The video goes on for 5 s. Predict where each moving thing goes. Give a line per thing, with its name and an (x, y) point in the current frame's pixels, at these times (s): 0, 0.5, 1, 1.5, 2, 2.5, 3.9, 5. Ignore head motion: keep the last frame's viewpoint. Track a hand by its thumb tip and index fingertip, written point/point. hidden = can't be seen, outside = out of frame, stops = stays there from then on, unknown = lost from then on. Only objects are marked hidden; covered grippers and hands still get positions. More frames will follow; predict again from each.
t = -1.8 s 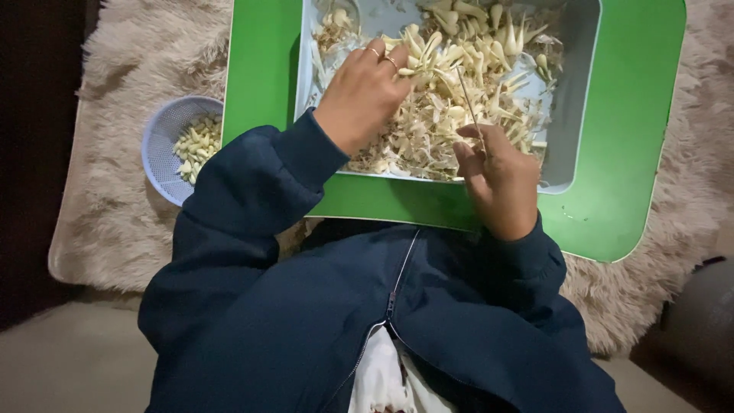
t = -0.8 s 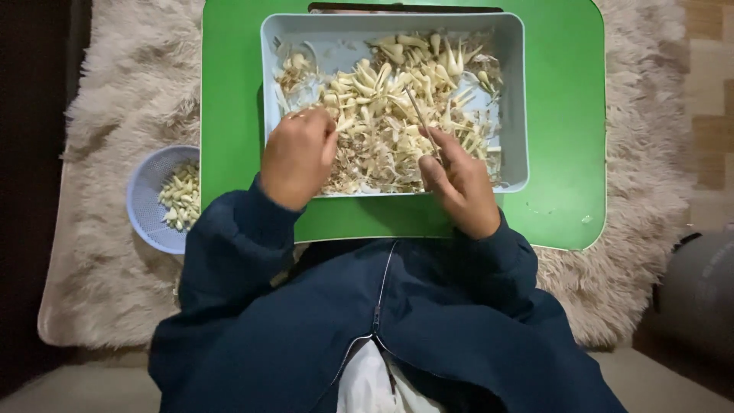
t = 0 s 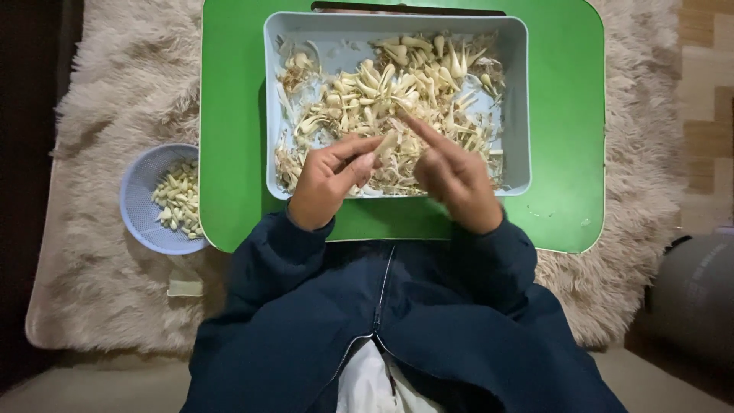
small knife with yellow handle: (427, 158) (420, 159) (429, 155) (434, 151) (429, 156) (432, 155) (416, 162) (401, 161)
right hand: (426, 156)/(410, 116) (420, 168)/(416, 113) (432, 164)/(412, 128) (442, 160)/(421, 123) (435, 166)/(418, 129) (434, 168)/(425, 120) (419, 172)/(421, 113) (411, 167)/(398, 123)

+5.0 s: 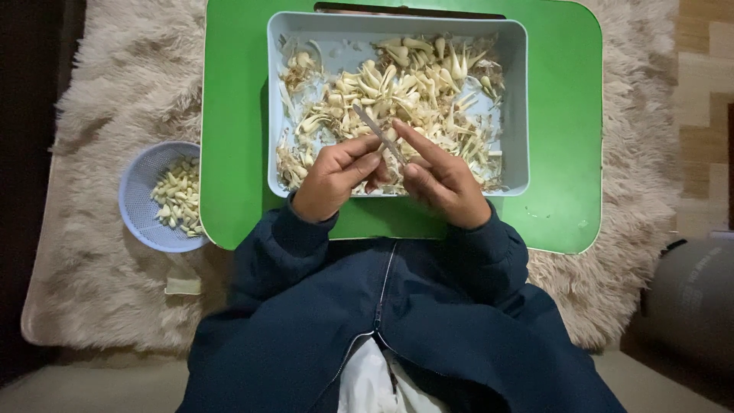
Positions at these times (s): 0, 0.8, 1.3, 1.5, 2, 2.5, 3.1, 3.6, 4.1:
small knife with yellow handle: (401, 163) (432, 148) (431, 149) (396, 180) (397, 178) (394, 178) (400, 170) stops
right hand: (412, 169)/(400, 125) (432, 161)/(423, 118) (432, 161)/(431, 115) (403, 185)/(406, 123) stops

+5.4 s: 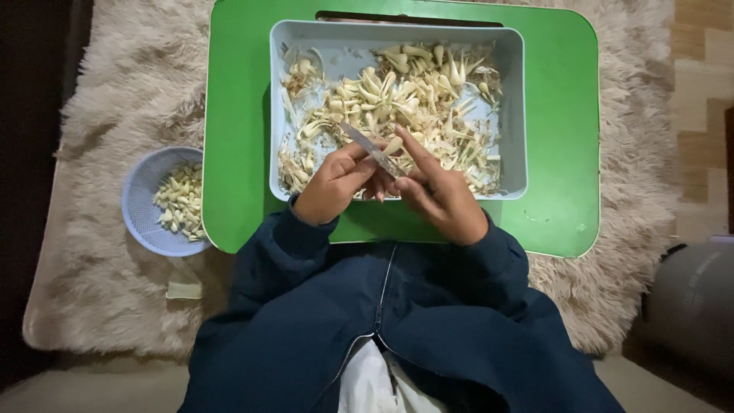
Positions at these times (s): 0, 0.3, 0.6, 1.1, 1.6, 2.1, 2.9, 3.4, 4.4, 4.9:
small knife with yellow handle: (398, 174) (413, 167) (435, 152) (653, 228) (519, 197) (399, 170) (423, 165) (429, 152) (417, 174) (413, 179)
small pale shallot bulb: (392, 146) (388, 148) (390, 146) (391, 142) (394, 146) (392, 139) (392, 146) (391, 146) (393, 157) (396, 160)
left hand: (370, 157)/(389, 148) (373, 153)/(394, 145) (371, 153)/(395, 142) (373, 148)/(393, 143) (380, 156)/(390, 150) (372, 152)/(385, 142) (375, 154)/(387, 146) (375, 153)/(387, 144) (383, 165)/(395, 147) (385, 169)/(396, 156)
right hand: (403, 183)/(402, 127) (418, 175)/(420, 121) (439, 164)/(430, 122) (603, 139)/(637, 110) unknown

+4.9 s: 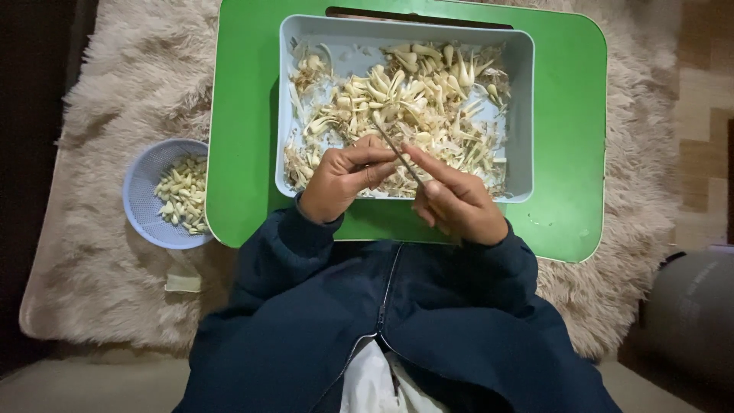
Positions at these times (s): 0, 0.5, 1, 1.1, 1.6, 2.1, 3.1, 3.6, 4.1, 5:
small knife with yellow handle: (419, 180) (432, 172) (443, 167) (434, 173) (421, 189) (454, 158) (439, 176) (421, 185) (410, 190) (408, 190)
right hand: (431, 189)/(408, 148) (445, 179)/(423, 146) (458, 178)/(438, 143) (449, 184)/(430, 148) (424, 195)/(418, 143) (457, 170)/(443, 128) (440, 181)/(427, 136) (426, 192)/(426, 135) (413, 197)/(420, 135) (413, 199)/(415, 137)

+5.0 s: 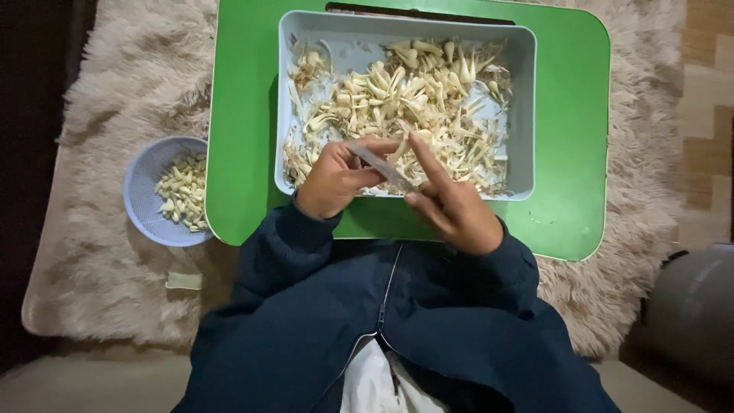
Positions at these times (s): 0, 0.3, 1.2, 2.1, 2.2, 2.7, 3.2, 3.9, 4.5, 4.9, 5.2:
small knife with yellow handle: (408, 187) (439, 174) (417, 183) (424, 182) (427, 181) (405, 190) (426, 187) (421, 181) (433, 168) (429, 169) (409, 181)
small pale shallot bulb: (399, 150) (402, 150) (397, 153) (399, 159) (398, 159) (384, 155) (390, 159) (396, 164) (402, 155) stops
left hand: (397, 175)/(403, 142) (398, 177)/(401, 145) (393, 165)/(394, 152) (399, 170)/(394, 155) (399, 169)/(395, 154) (387, 155)/(396, 136) (389, 161)/(395, 146) (394, 173)/(398, 156) (392, 168)/(397, 152) (397, 169)/(395, 153) (392, 171)/(390, 155)
right hand: (413, 196)/(416, 134) (440, 179)/(437, 124) (424, 191)/(409, 149) (434, 187)/(411, 153) (436, 187)/(415, 151) (413, 199)/(394, 161) (437, 196)/(428, 140) (425, 189)/(422, 139) (436, 179)/(423, 139) (429, 180)/(421, 138) (411, 191)/(419, 132)

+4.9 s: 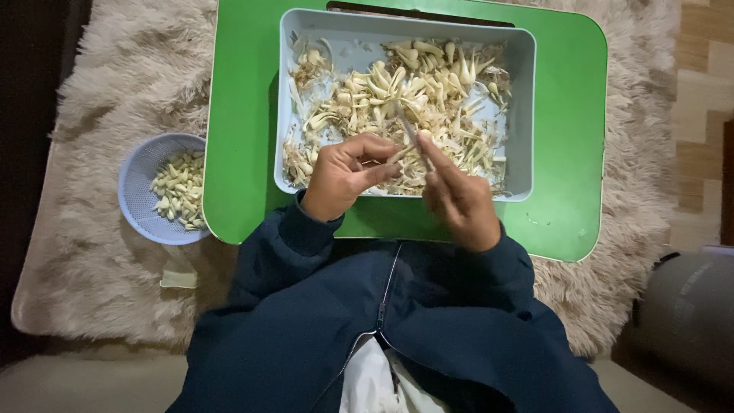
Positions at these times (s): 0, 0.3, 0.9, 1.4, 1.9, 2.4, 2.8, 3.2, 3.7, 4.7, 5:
small knife with yellow handle: (429, 169) (409, 181) (426, 169) (415, 180) (408, 179) (418, 177) (418, 173) (415, 174) (426, 167) (426, 172) (416, 173)
left hand: (396, 168)/(394, 152) (391, 170)/(389, 154) (394, 167)/(387, 150) (393, 166)/(386, 152) (392, 169)/(382, 155) (395, 172)/(391, 151) (396, 174)/(393, 151) (395, 174)/(395, 150) (390, 163)/(394, 144) (380, 157)/(392, 143) (382, 161)/(393, 146)
right hand: (429, 180)/(421, 137) (411, 190)/(419, 131) (426, 182)/(424, 136) (419, 187)/(423, 136) (414, 190)/(419, 136) (419, 187)/(420, 136) (422, 183)/(418, 136) (419, 186)/(416, 136) (434, 178)/(422, 137) (429, 182)/(422, 135) (423, 186)/(418, 135)

